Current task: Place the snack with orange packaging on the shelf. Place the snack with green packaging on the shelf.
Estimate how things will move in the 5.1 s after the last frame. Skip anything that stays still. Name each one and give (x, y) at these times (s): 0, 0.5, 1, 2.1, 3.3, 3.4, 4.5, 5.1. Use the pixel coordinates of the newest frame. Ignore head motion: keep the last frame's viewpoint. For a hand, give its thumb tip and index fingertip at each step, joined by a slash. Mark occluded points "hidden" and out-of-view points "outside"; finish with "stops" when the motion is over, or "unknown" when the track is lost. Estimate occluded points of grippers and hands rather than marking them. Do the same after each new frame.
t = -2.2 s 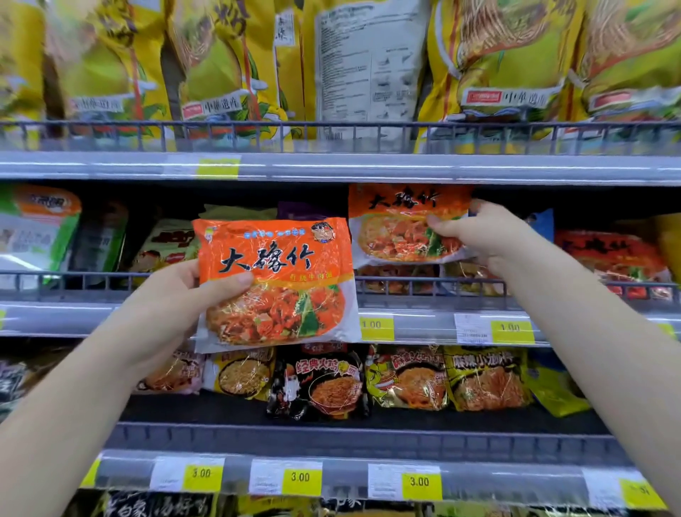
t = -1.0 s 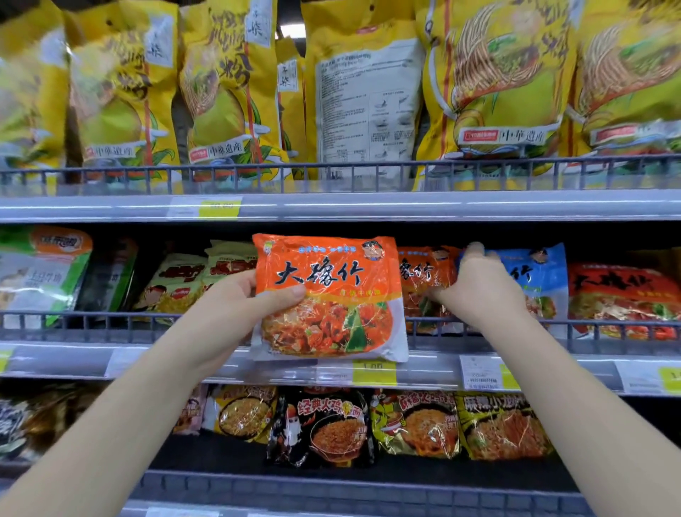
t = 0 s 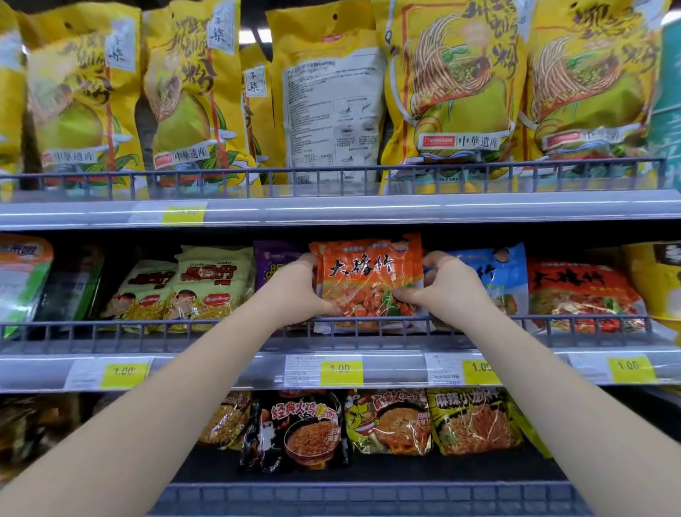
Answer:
left hand: (344, 311)/(320, 263) (349, 314)/(325, 270) (341, 313)/(317, 272) (340, 286)/(327, 271) outside outside outside outside
right hand: (390, 286)/(420, 259) (394, 300)/(421, 276) (397, 298)/(438, 285) (394, 281)/(407, 279) outside outside outside outside

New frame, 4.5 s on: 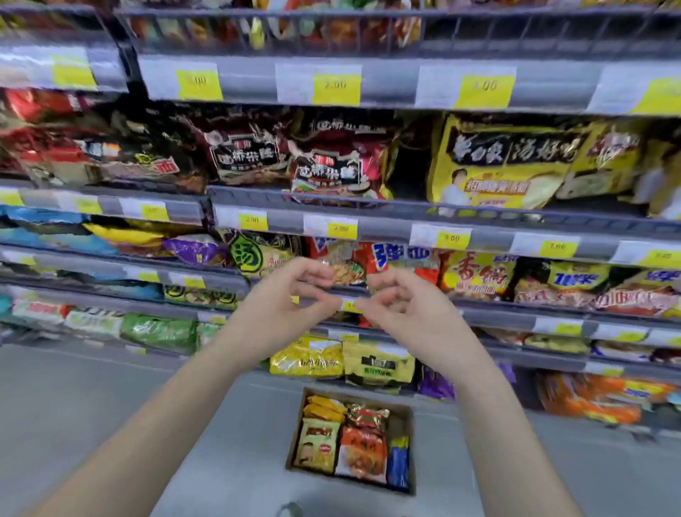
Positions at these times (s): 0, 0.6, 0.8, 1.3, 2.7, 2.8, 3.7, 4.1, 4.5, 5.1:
light green noodle snack packet: (317, 445) (317, 445) (317, 445) (317, 445) (324, 444) (334, 442) (359, 436) (360, 432) (384, 401) outside
light green noodle snack packet: hidden hidden hidden hidden hidden (309, 449) (321, 453) (317, 435) (324, 392) (459, 213)
left hand: (341, 300)/(336, 277) (312, 395)/(309, 381) (322, 406)/(320, 395) (322, 432)/(323, 426) (310, 429)/(310, 424) (311, 431)/(308, 425) (319, 455)/(306, 442) (311, 434)/(308, 429) (316, 392)/(311, 385) (435, 211)/(412, 197)
right hand: (357, 299)/(364, 286) (341, 395)/(347, 386) (348, 408)/(354, 401) (332, 447)/(337, 441) (329, 446)/(334, 439) (341, 444)/(347, 435) (368, 441)/(373, 430) (370, 437)/(373, 426) (397, 401)/(401, 391) outside

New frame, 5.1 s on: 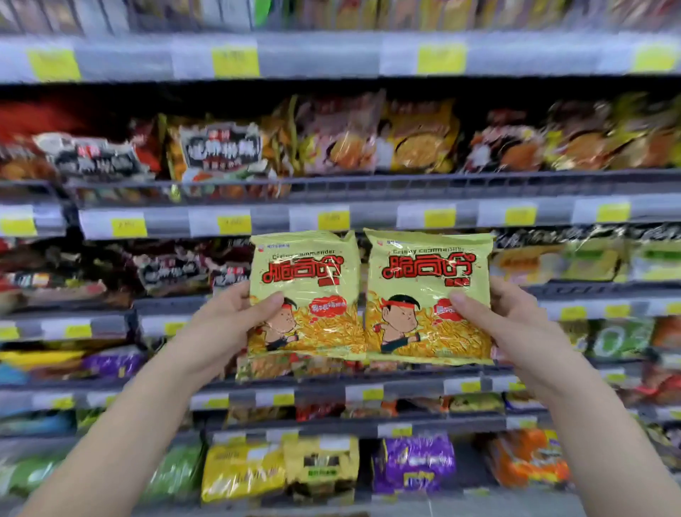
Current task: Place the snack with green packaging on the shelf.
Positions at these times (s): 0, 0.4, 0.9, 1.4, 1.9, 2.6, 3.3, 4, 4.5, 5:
light green noodle snack packet: (429, 296) (544, 197) outside outside (640, 30) outside outside outside outside outside
light green noodle snack packet: (305, 295) (366, 171) (477, 82) (602, 52) (517, 17) outside outside outside outside outside
left hand: (294, 296)/(292, 285) (344, 163)/(344, 159) (444, 83)/(452, 75) (581, 47)/(546, 38) (478, 25)/(477, 15) outside outside outside outside outside
right hand: (452, 296)/(446, 278) (583, 196)/(564, 181) outside outside outside/(653, 12) outside outside outside outside outside

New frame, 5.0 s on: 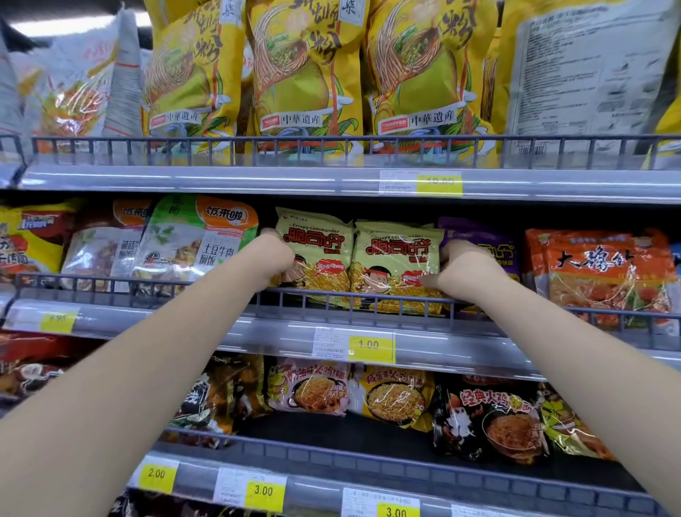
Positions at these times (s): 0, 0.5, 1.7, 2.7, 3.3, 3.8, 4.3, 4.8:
left hand: (282, 255)/(274, 239) (294, 263)/(276, 226) (333, 252)/(322, 236) outside outside outside outside outside
right hand: (414, 280)/(443, 259) (414, 280)/(446, 270) (367, 253)/(378, 247) outside/(9, 393) outside outside outside outside

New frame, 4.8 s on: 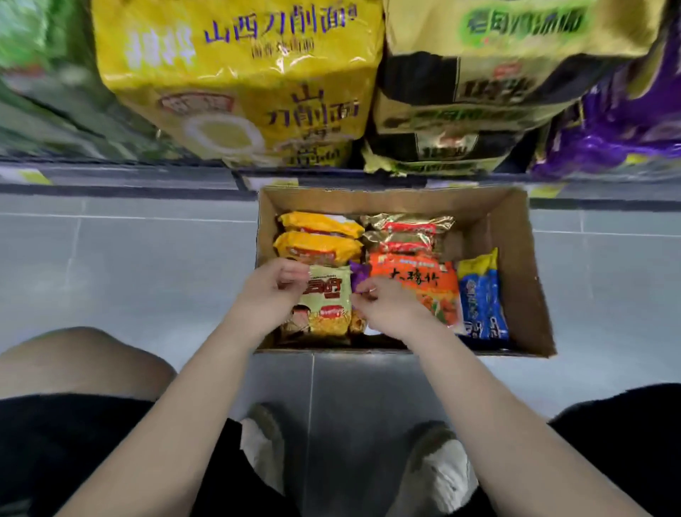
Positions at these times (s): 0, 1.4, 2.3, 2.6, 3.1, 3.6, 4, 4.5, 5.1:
light green noodle snack packet: (321, 302) (323, 282) (430, 265) (436, 257) (449, 239) hidden hidden hidden hidden
left hand: (305, 279)/(311, 270) (281, 292)/(293, 270) (305, 314)/(299, 301) (320, 311)/(293, 287) (313, 283)/(299, 268) unknown
right hand: (350, 291)/(355, 289) (331, 292)/(334, 279) (442, 275)/(439, 256) (449, 271)/(445, 252) (459, 256)/(458, 234) unknown

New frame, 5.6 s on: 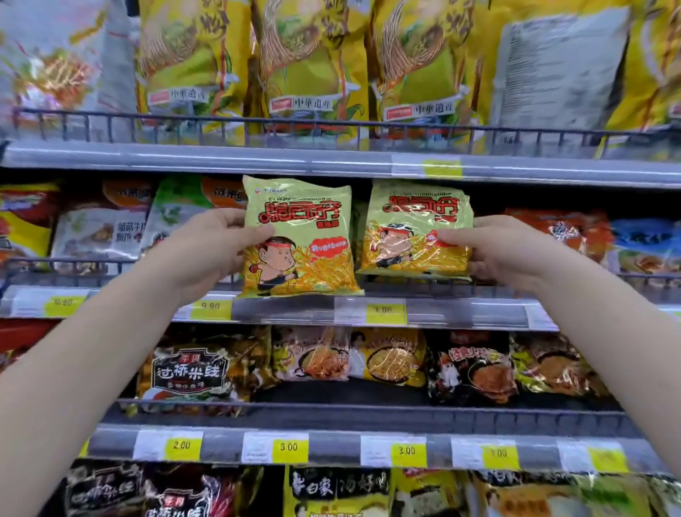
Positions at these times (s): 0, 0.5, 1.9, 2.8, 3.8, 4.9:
light green noodle snack packet: (417, 230) (404, 232) (398, 239) (409, 244) hidden hidden
light green noodle snack packet: (299, 238) (312, 232) (320, 229) (319, 242) hidden hidden
left hand: (273, 230)/(275, 225) (286, 223)/(287, 221) (305, 227)/(281, 206) (359, 341)/(355, 329) outside outside
right hand: (432, 237)/(434, 242) (414, 236)/(422, 231) (417, 257)/(437, 259) (394, 282)/(397, 276) outside outside

